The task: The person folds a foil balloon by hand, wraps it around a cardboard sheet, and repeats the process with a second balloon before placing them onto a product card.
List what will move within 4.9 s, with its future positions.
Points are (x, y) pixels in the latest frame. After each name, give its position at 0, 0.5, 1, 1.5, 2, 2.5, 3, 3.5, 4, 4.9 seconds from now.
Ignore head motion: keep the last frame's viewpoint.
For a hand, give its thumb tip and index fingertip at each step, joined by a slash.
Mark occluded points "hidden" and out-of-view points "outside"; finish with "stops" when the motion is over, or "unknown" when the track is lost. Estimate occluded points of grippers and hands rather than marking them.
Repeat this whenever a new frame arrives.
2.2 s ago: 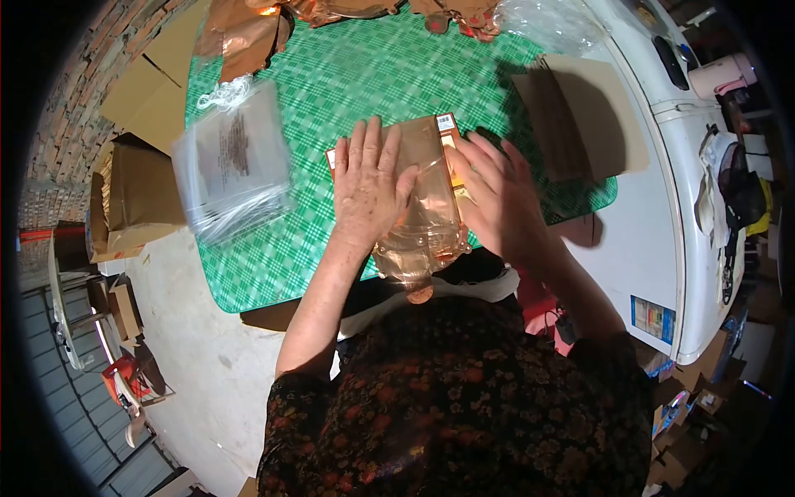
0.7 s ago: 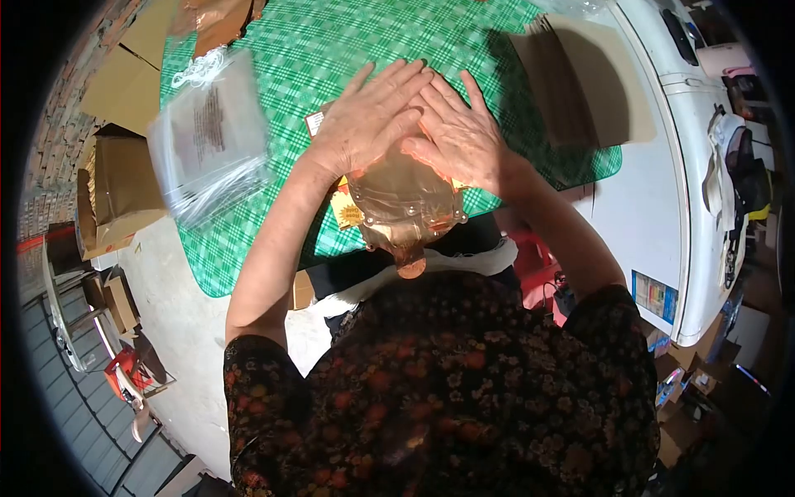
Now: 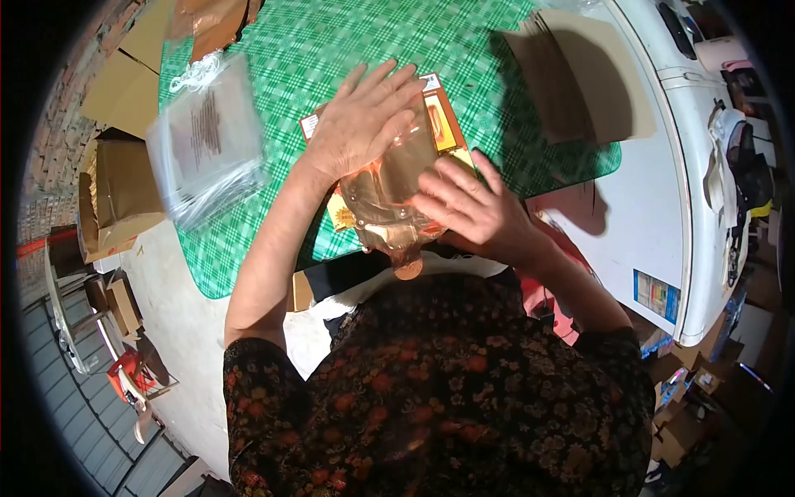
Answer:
copper foil balloon: (391, 174) (393, 174) (388, 170) (374, 170) (382, 166) (385, 169) (383, 173) (386, 174) (386, 177) (389, 180)
left hand: (409, 115)/(418, 80) (442, 151)/(449, 92) (450, 186)/(476, 129) (444, 180)/(473, 129) (364, 137)/(356, 84) (353, 133)/(353, 87) (357, 136)/(363, 97) (355, 139)/(363, 98) (331, 171)/(329, 131) (343, 187)/(338, 151)
right hand: (439, 224)/(424, 195) (423, 230)/(414, 217) (425, 233)/(415, 218) (424, 237)/(412, 217) (424, 238)/(410, 216) (458, 197)/(449, 167) (434, 197)/(446, 188) (440, 193)/(449, 190) (440, 195)/(449, 192) (366, 171)/(355, 109)

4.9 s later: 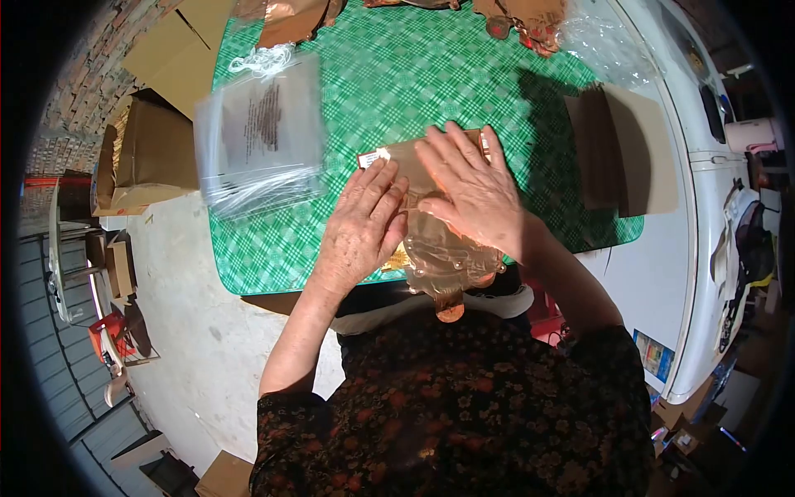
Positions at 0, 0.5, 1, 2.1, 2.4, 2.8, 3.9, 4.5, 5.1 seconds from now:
printed product card with beige back: (432, 199) (432, 199) (432, 199) (456, 232) (494, 258) (615, 155) (445, 75) stops
left hand: (400, 216)/(403, 180) (435, 180)/(429, 129) (441, 183)/(438, 134) (440, 184)/(439, 136) (442, 184)/(437, 136) (443, 184)/(438, 137) (445, 189)/(439, 140) (410, 164)/(413, 131) (366, 202)/(379, 185)
right hand: (422, 204)/(424, 142) (434, 202)/(440, 143) (473, 200)/(483, 147) (519, 275)/(518, 269) (561, 301)/(565, 289) (691, 222)/(695, 209) (485, 193)/(498, 195) (488, 186)/(499, 189) (497, 181)/(508, 186)

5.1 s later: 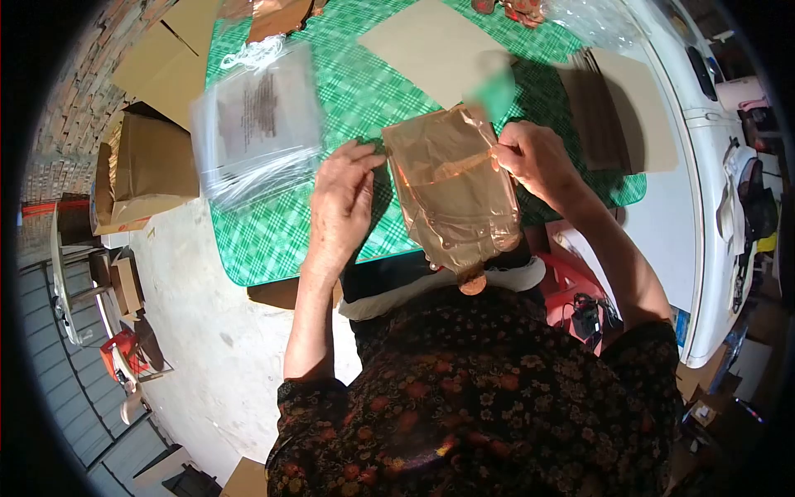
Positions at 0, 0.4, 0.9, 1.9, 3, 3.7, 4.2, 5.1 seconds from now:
copper foil balloon: (452, 190) (457, 187) (474, 185) (472, 181) (466, 176) (456, 179) stops
printed product card with beige back: (432, 53) (432, 53) (432, 53) (432, 53) (430, 48) (418, 46) (418, 60) (428, 72)
left hand: (368, 176)/(380, 157) (388, 186)/(393, 167) (421, 166)/(421, 139) (451, 178)/(464, 144) stops
right hand: (497, 147)/(509, 151) (494, 152)/(505, 152) (496, 151)/(508, 149) (481, 166)/(478, 121) (444, 55)/(482, 28) (435, 36)/(436, 12) (404, 36)/(390, 19) (396, 34)/(409, 23)

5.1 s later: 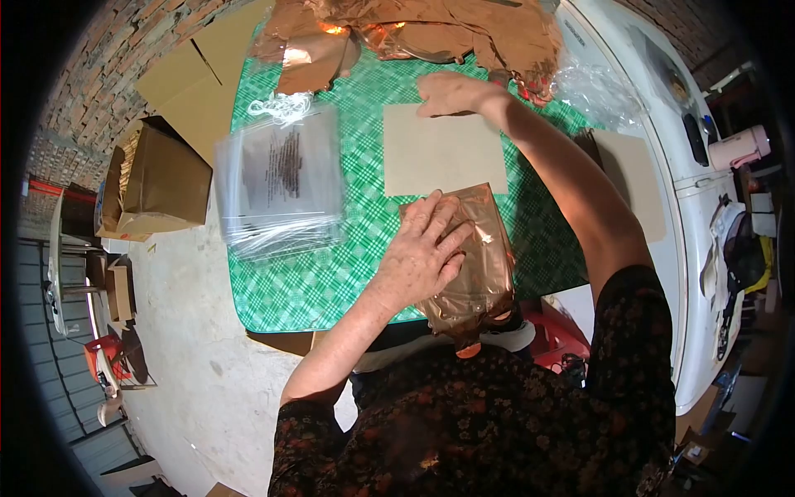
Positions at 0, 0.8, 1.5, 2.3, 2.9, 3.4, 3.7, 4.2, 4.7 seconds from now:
copper foil balloon: (461, 261) (462, 260) (463, 262) (487, 289) (487, 289) (487, 289) (472, 296) (475, 256) (479, 243)
printed product card with beige back: (443, 149) (447, 150) (451, 153) (449, 163) (450, 207) (445, 213) stops
left hand: (458, 257)/(468, 225) (457, 258)/(468, 226) (459, 257)/(466, 226) (423, 247)/(432, 223) (449, 256)/(468, 237) (446, 259)/(465, 242) (453, 260)/(463, 244) (431, 238)/(446, 224) (447, 251)/(437, 211)
right hand: (417, 109)/(430, 97) (425, 106)/(433, 99) (424, 110)/(443, 104) (416, 106)/(413, 108) (426, 160)/(411, 158) (484, 269)/(468, 240) (492, 311)/(478, 295) (486, 252)/(485, 244) (489, 247)/(490, 226)

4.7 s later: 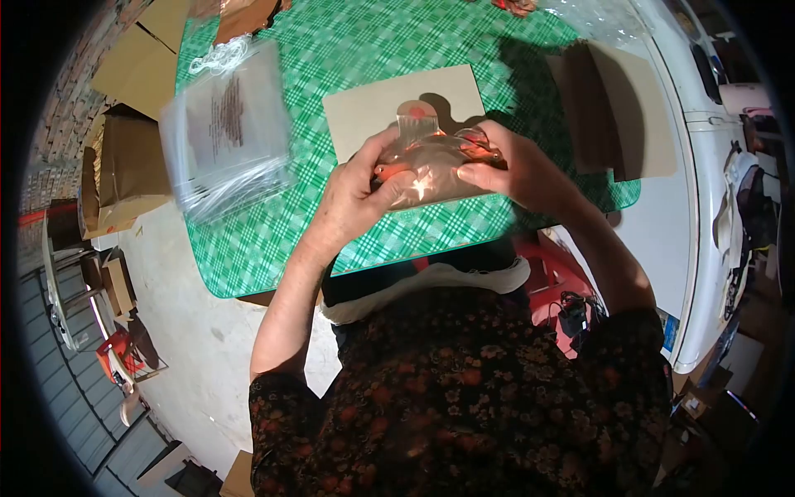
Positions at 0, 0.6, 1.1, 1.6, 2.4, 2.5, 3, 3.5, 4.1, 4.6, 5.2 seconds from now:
copper foil balloon: (430, 166) (446, 239) (440, 237) (451, 238) (436, 171) (434, 167) (423, 160) (422, 163) (413, 162) (407, 170) (406, 174)
left hand: (412, 181)/(397, 135) (380, 245)/(396, 218) (380, 242)/(391, 220) (381, 241)/(403, 212) (398, 199)/(384, 196) (398, 195)/(384, 191) (418, 198)/(393, 162) (483, 240)/(460, 166) (480, 237)/(459, 174) stops
right hand: (462, 173)/(463, 149) (478, 221)/(468, 208) (491, 201)/(479, 180) (494, 207)/(486, 187) (483, 183)/(488, 179) (487, 180)/(489, 177) (476, 182)/(481, 179) (475, 179)/(481, 166) (438, 161)/(427, 131) (424, 147)/(413, 128) (414, 154)/(414, 145)

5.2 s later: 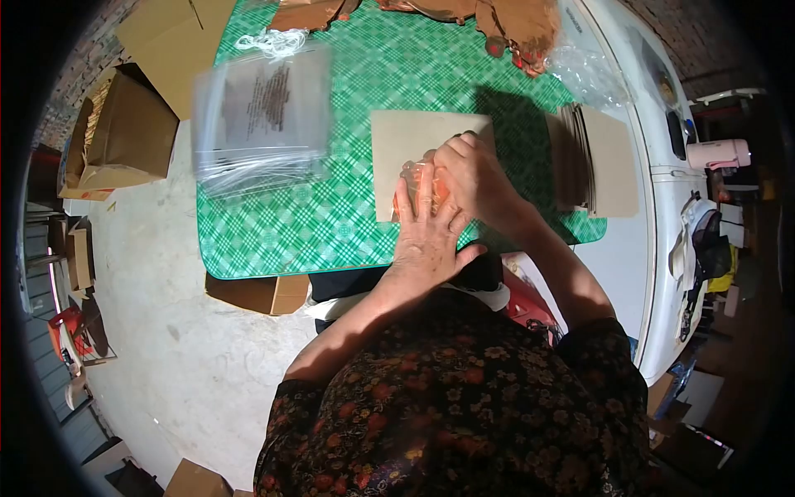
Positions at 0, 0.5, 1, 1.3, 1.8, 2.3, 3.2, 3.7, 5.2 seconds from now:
printed product card with beige back: (434, 166) (434, 166) (434, 166) (432, 165) (451, 111) (487, 84) (487, 84) (487, 84) (440, 169)
left hand: (481, 249)/(468, 199) (479, 252)/(481, 200) (476, 253)/(468, 209) (478, 250)/(477, 200) (480, 250)/(482, 196) (468, 239)/(473, 193) (447, 170)/(423, 140) (444, 176)/(435, 153) (419, 204)/(427, 195)
right hand: (439, 173)/(441, 166) (442, 170)/(442, 163) (437, 172)/(431, 153) (455, 127)/(451, 111) (485, 60)/(480, 56) (464, 232)/(471, 177) (457, 236)/(466, 177) (459, 237)/(466, 177) (472, 240)/(483, 220)

